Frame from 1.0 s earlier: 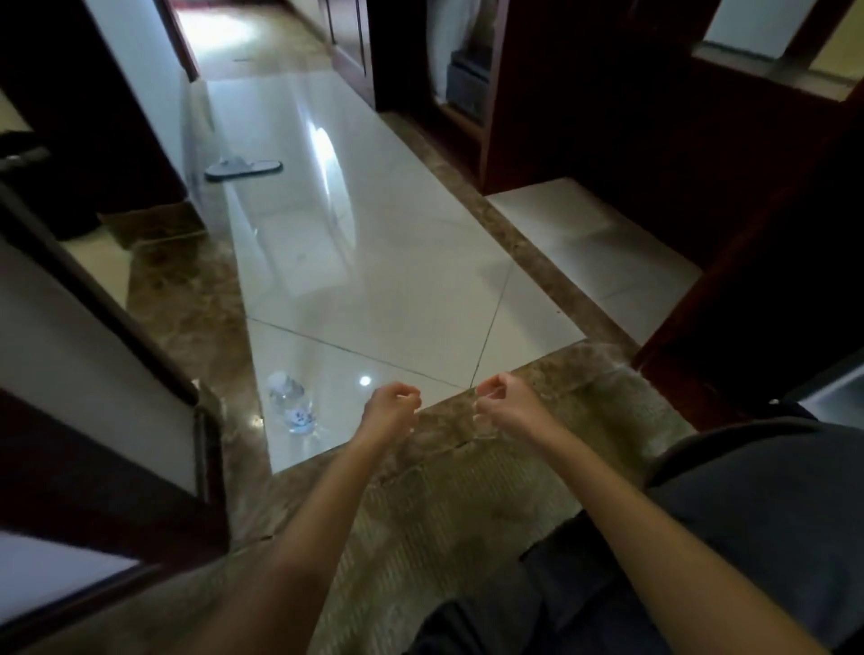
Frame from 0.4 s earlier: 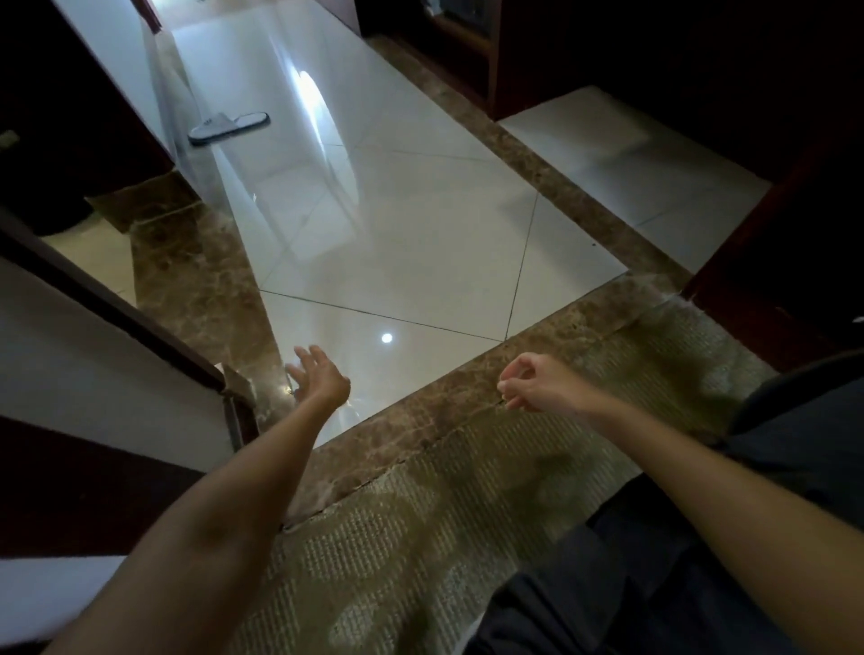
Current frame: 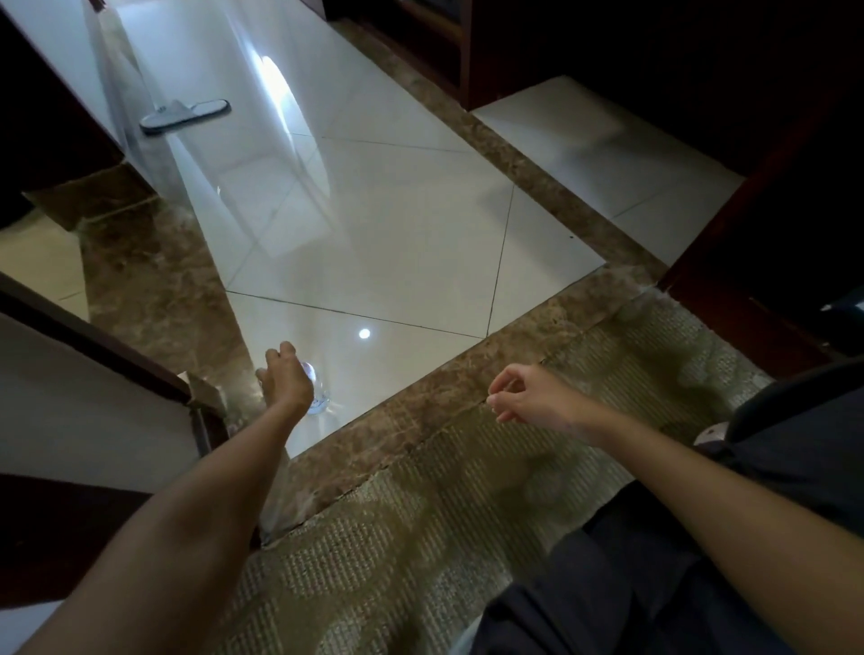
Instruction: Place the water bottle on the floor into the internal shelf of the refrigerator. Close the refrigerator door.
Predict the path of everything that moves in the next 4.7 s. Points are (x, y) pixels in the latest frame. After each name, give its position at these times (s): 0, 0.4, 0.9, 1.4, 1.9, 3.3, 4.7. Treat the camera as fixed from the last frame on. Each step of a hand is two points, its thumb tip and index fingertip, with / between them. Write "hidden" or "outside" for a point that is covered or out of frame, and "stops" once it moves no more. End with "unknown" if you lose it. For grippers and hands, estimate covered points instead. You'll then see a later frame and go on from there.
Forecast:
clear water bottle with white cap: (309, 388) (348, 404) (588, 325) outside outside outside hidden
left hand: (298, 372)/(289, 355) (346, 371)/(332, 362) (567, 286)/(566, 276) outside outside outside unknown
right hand: (483, 395)/(484, 392) (494, 406)/(492, 403) (598, 367)/(597, 319) outside outside outside unknown

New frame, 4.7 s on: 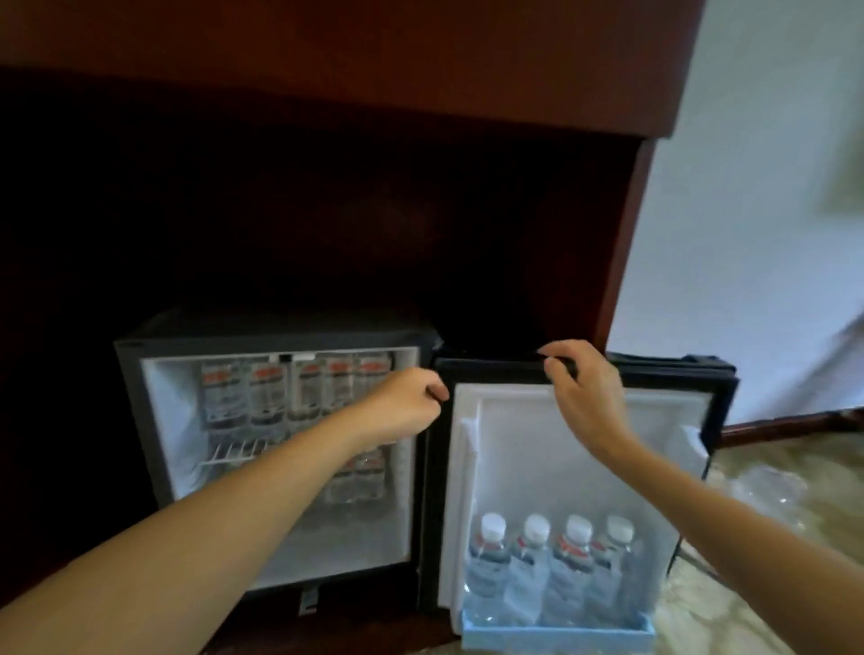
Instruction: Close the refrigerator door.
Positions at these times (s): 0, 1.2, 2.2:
mini refrigerator door: (574, 497) outside outside
left hand: (428, 403)/(449, 400) (528, 457)/(515, 380) (44, 534)/(91, 428)
right hand: (550, 358)/(539, 348) (640, 463)/(647, 508) (224, 484)/(183, 409)

